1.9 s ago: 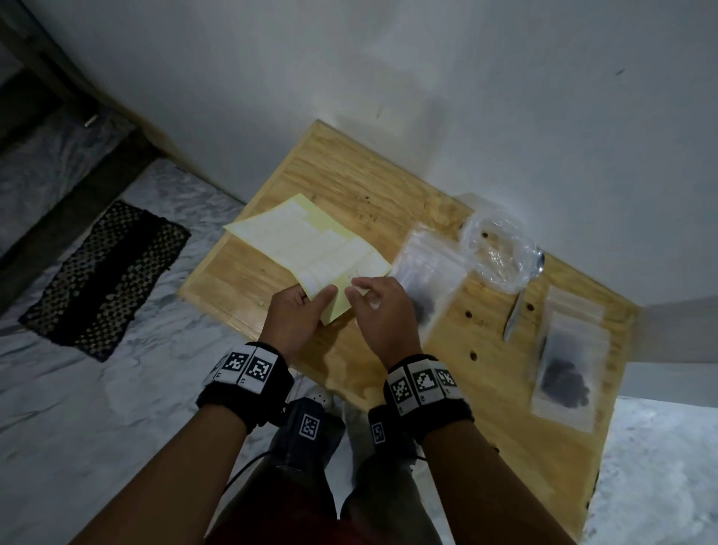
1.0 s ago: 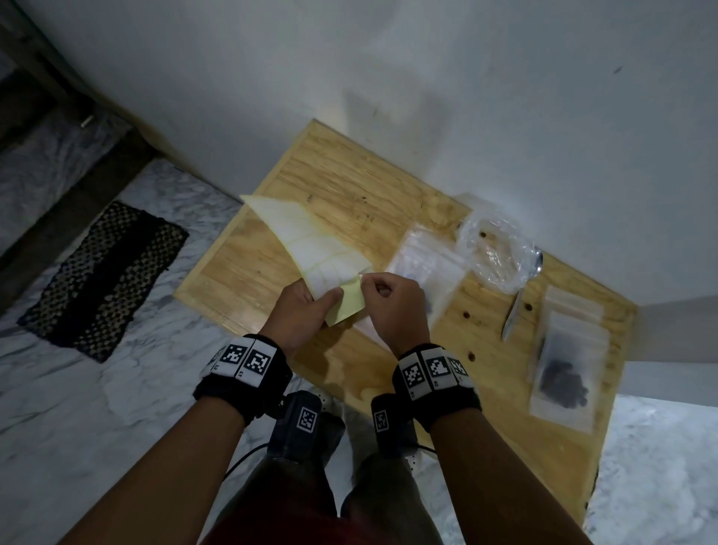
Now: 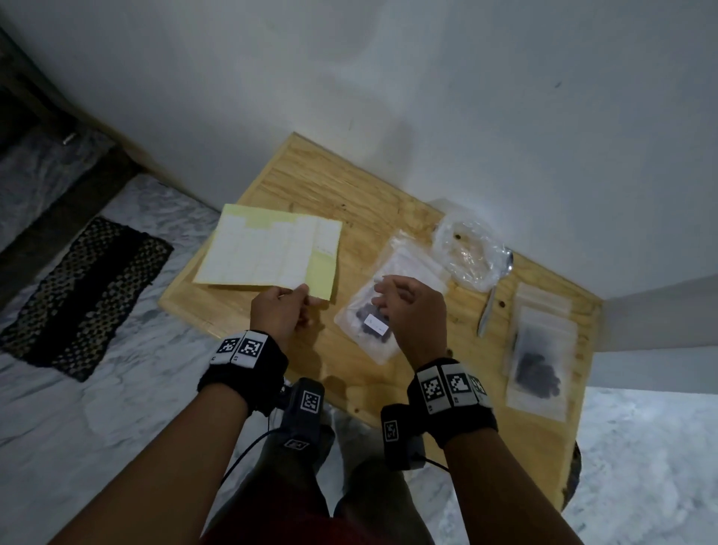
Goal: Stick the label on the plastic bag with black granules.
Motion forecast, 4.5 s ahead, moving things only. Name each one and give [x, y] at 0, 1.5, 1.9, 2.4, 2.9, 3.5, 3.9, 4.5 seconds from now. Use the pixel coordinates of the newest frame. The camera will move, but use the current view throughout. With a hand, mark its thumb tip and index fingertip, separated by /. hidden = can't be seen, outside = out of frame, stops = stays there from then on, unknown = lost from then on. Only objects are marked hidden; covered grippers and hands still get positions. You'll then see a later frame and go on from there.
zip bag of black granules: [542, 364] [542, 364] [542, 364] [542, 364] [545, 360] [560, 355] [537, 342] [389, 310]
small white label: hidden [561, 403] [548, 384] [544, 385] [546, 385] [549, 381] [530, 366] [376, 334]
left hand: [305, 286]/[305, 296] [533, 387]/[520, 373] [523, 370]/[508, 377] [525, 374]/[516, 379] [513, 369]/[507, 375] [530, 367]/[531, 375] [520, 357]/[497, 356] [352, 310]/[350, 307]
right hand: [388, 282]/[378, 283] [568, 406]/[571, 408] [556, 384]/[549, 386] [551, 381]/[550, 387] [548, 380]/[572, 377] [565, 375]/[575, 361] [547, 359]/[545, 366] [406, 328]/[401, 339]

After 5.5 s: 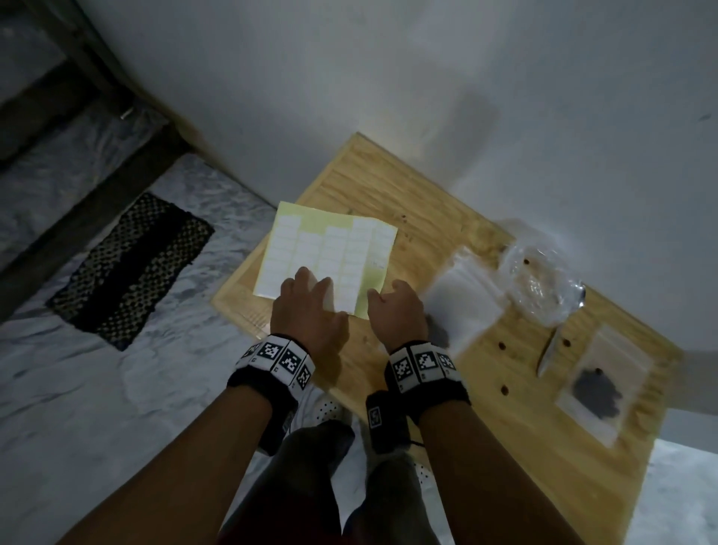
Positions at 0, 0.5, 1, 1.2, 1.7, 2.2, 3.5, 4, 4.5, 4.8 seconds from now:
yellow sheet of white labels: [328, 256] [331, 259] [352, 270] [333, 274] [324, 246] [334, 263] [333, 258] [336, 265] stops
small white label: [377, 261] [379, 258] [402, 281] [397, 280] hidden hidden [448, 321] [464, 347] [505, 389] [557, 411]
left hand: [345, 312]/[327, 279] [342, 308]/[332, 289] [364, 294]/[368, 314] [372, 298]/[361, 295] [372, 307]/[368, 295] [374, 300]/[365, 308] [350, 306]/[351, 314] [373, 319]/[351, 331] [493, 379]/[486, 395] [544, 402]/[542, 416]
right hand: [374, 289]/[387, 288] [378, 277]/[381, 282] [388, 305]/[383, 315] [387, 309]/[393, 309] [392, 299]/[395, 284] [401, 286]/[389, 296] [456, 308]/[450, 309] [454, 346]/[465, 331] [498, 393]/[513, 381] [554, 420]/[573, 409]

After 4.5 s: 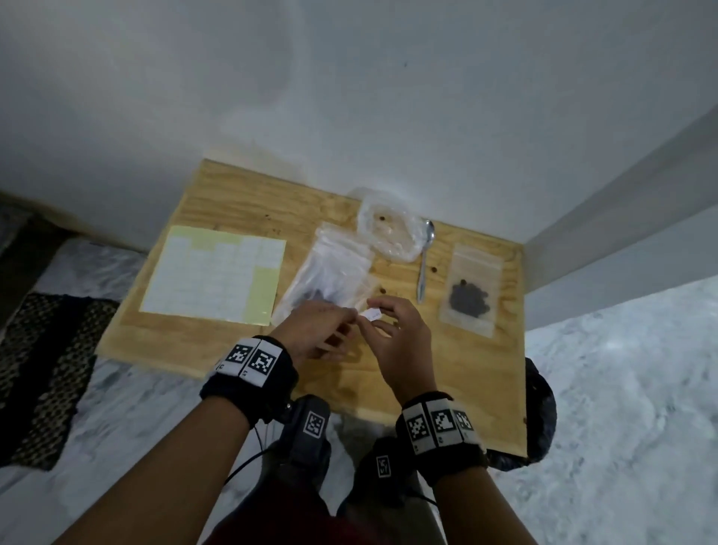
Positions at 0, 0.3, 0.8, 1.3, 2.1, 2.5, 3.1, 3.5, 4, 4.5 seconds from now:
zip bag of black granules: [471, 290] [471, 290] [471, 290] [471, 290] [481, 280] [470, 288] [446, 292] [373, 298] [322, 301] [318, 298]
small white label: [370, 315] [415, 315] [484, 311] [473, 304] [484, 304] [475, 311] [451, 315] [367, 322] [318, 323] [312, 318]
left hand: [357, 310]/[358, 326] [401, 312]/[403, 323] [474, 300]/[469, 309] [454, 286]/[445, 291] [476, 296]/[460, 280] [469, 306]/[451, 289] [447, 307]/[434, 295] [350, 307]/[345, 302] [307, 314]/[298, 301] [315, 320]/[300, 277]
right hand: [361, 318]/[368, 303] [408, 320]/[419, 306] [496, 311]/[490, 313] [482, 300]/[475, 305] [483, 296]/[482, 304] [473, 304]/[475, 310] [460, 307]/[461, 312] [381, 310]/[381, 328] [335, 310]/[337, 317] [333, 301]/[367, 287]

